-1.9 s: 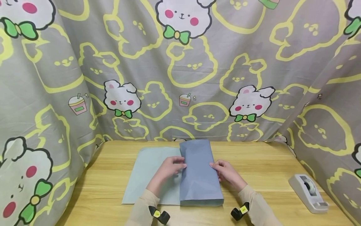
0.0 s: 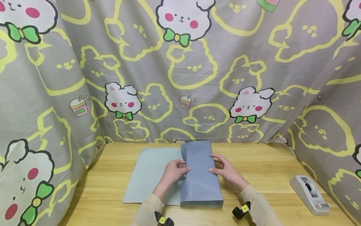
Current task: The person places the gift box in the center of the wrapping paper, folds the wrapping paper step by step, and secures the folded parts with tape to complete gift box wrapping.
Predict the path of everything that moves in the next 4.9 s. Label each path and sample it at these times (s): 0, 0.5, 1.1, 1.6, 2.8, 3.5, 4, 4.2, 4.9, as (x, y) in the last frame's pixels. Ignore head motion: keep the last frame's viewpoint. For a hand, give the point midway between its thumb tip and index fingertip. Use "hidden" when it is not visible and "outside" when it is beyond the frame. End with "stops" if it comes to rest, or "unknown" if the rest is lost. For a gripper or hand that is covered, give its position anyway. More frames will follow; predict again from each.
blue wrapping paper: (184, 175) (184, 175) (184, 175) (184, 175) (183, 174) (185, 172) (188, 171) (189, 171) (195, 171)
left hand: (189, 167) (188, 168) (172, 165) (132, 165) (135, 169) (150, 157) (161, 152) (166, 152) (181, 150)

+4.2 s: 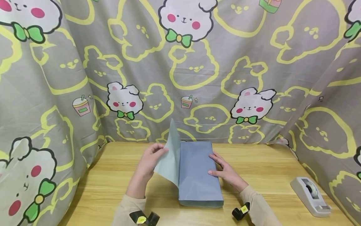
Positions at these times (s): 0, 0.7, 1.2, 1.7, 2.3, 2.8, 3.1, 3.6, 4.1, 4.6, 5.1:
blue wrapping paper: (190, 171) (195, 171) (199, 171) (201, 170) (202, 171) (202, 171) (202, 171) (202, 171) (206, 170) stops
left hand: (167, 151) (182, 150) (193, 157) (201, 158) (205, 160) (204, 160) (205, 161) (208, 161) (203, 159) (187, 159) (188, 160)

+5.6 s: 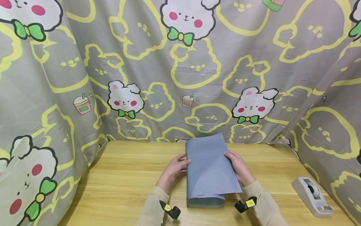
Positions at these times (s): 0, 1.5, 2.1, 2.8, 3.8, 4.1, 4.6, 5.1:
right hand: (224, 152) (225, 160) (224, 164) (228, 166) (222, 159) (216, 163) stops

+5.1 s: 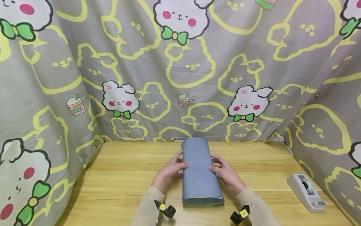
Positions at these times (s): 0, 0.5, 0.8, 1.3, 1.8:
left hand: (187, 159) (185, 158) (189, 162) (190, 164) (196, 169)

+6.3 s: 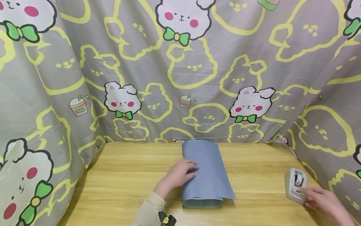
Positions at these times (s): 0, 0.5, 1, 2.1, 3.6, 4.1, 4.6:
piece of clear tape: hidden hidden hidden hidden (298, 198) (294, 194) (247, 170)
right hand: (302, 193) (298, 192) (298, 192) (298, 191) (299, 203) (293, 199) (249, 175)

